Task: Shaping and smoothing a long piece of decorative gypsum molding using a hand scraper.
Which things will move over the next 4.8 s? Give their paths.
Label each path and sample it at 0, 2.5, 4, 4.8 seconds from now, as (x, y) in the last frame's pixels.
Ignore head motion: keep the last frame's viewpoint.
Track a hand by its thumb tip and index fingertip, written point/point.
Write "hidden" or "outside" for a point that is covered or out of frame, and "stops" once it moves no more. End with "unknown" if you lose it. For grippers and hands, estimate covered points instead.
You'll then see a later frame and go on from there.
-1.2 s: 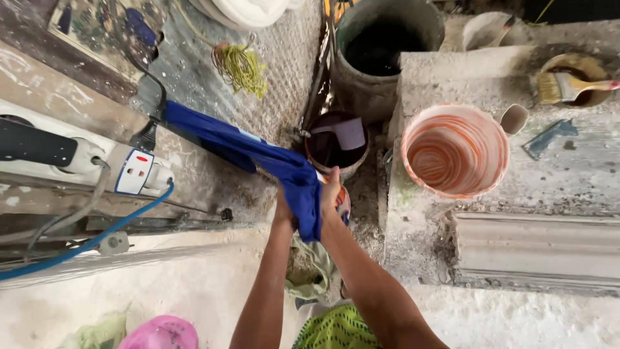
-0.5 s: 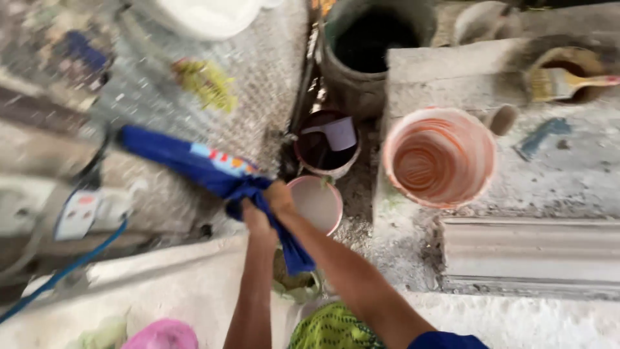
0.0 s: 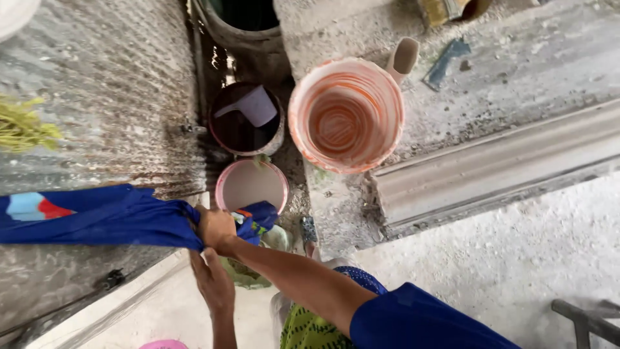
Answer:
blue cloth shirt: (131, 218) (192, 211) stops
red-handled metal scraper: hidden outside (546, 185) (435, 210)
left hand: (208, 251)/(193, 243) (539, 231)/(519, 233) (467, 248)/(442, 249) (431, 245)/(410, 250)
right hand: (191, 223)/(196, 215) outside (537, 189)/(544, 187) (436, 217)/(436, 211)

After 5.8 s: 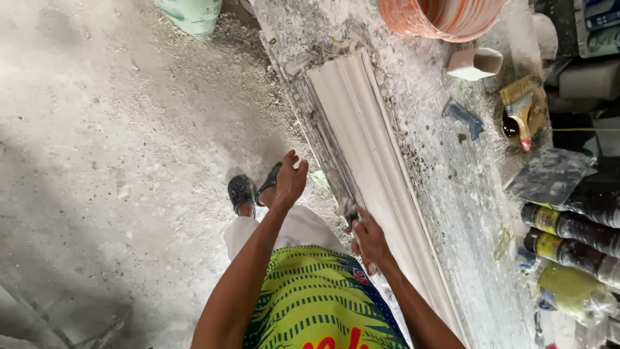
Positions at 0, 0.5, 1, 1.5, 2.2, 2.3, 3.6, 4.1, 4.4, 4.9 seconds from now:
red-handled metal scraper: (357, 231) (316, 139) (292, 96) (284, 83) (292, 76) (269, 97) outside outside (306, 45) (308, 152)
left hand: (304, 160)/(291, 150) (286, 139)/(289, 141) (267, 135)/(267, 135) (241, 59)/(243, 65) (230, 27)/(230, 37) (232, 19)/(233, 31) (191, 12)/(195, 24) (160, 18)/(168, 29) (167, 12)/(179, 30) (246, 8)/outside
right hand: (356, 221)/(358, 204) (310, 128)/(310, 117) (289, 78)/(284, 84) (289, 67)/(297, 62) (294, 66)/(296, 71) (284, 65)/(291, 68) outside outside (300, 33)/(297, 48) (310, 141)/(317, 145)

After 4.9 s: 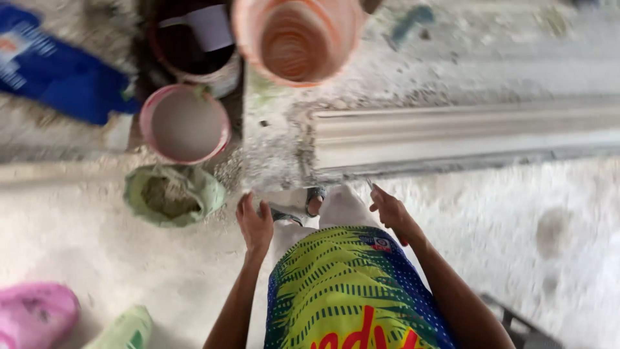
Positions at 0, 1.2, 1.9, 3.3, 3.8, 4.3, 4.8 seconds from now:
red-handled metal scraper: (380, 201) (400, 176) (504, 165) (567, 159) outside outside outside
left hand: (264, 202)/(253, 192) (346, 163)/(354, 137) (454, 150)/(465, 125) (542, 130)/(554, 105) outside outside outside
right hand: (374, 197)/(375, 187) (409, 170)/(408, 169) (507, 164)/(501, 159) (571, 156)/(574, 156) outside outside outside

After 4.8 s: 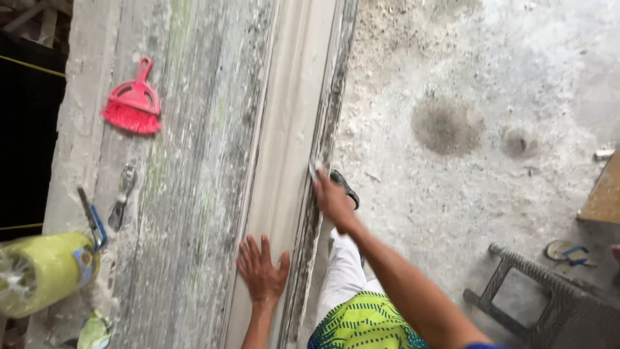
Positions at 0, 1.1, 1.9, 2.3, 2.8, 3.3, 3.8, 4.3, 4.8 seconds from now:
red-handled metal scraper: (319, 182) (338, 67) (340, 22) (332, 35) outside outside outside outside (336, 29)
left hand: (286, 255)/(263, 238) (310, 67)/(279, 45) (318, 29)/(297, 17) (313, 29)/(296, 18) (313, 25)/(297, 15) (314, 27)/(298, 16) (315, 30)/(299, 20) stops
right hand: (317, 173)/(321, 161) (338, 53)/(342, 43) outside (327, 18)/(337, 16) outside outside outside outside (327, 13)/(338, 14)

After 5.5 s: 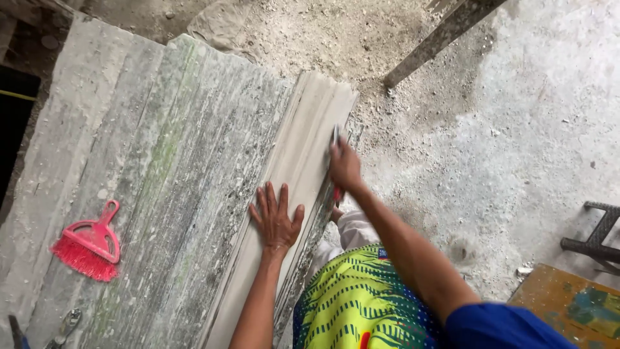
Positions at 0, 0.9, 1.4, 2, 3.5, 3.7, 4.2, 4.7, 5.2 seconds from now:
red-handled metal scraper: (337, 160) (374, 108) (354, 170) (364, 150) (363, 137) (414, 81) (344, 191) (371, 151) (409, 80)
right hand: (335, 144)/(341, 135) (369, 95)/(367, 106) (354, 172)/(350, 162) (363, 152)/(341, 150) (357, 168)/(332, 171) (354, 167)/(335, 165) (334, 199)/(331, 195) (350, 159)/(357, 156) (390, 90)/(385, 87)

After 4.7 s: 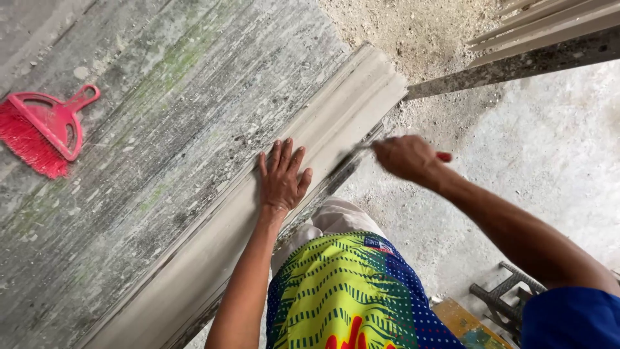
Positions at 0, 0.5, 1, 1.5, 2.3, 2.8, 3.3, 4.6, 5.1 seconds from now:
red-handled metal scraper: (397, 151) (457, 99) (386, 152) (395, 134) (373, 159) (359, 174) (359, 194) (373, 161) (399, 140)
right hand: (375, 150)/(380, 151) (437, 102)/(430, 96) (378, 148)/(379, 153) (386, 146)/(383, 136) (371, 157)/(380, 162) (363, 182)/(359, 165) (371, 187)/(358, 181) (371, 168)/(360, 159) (394, 149)/(380, 144)

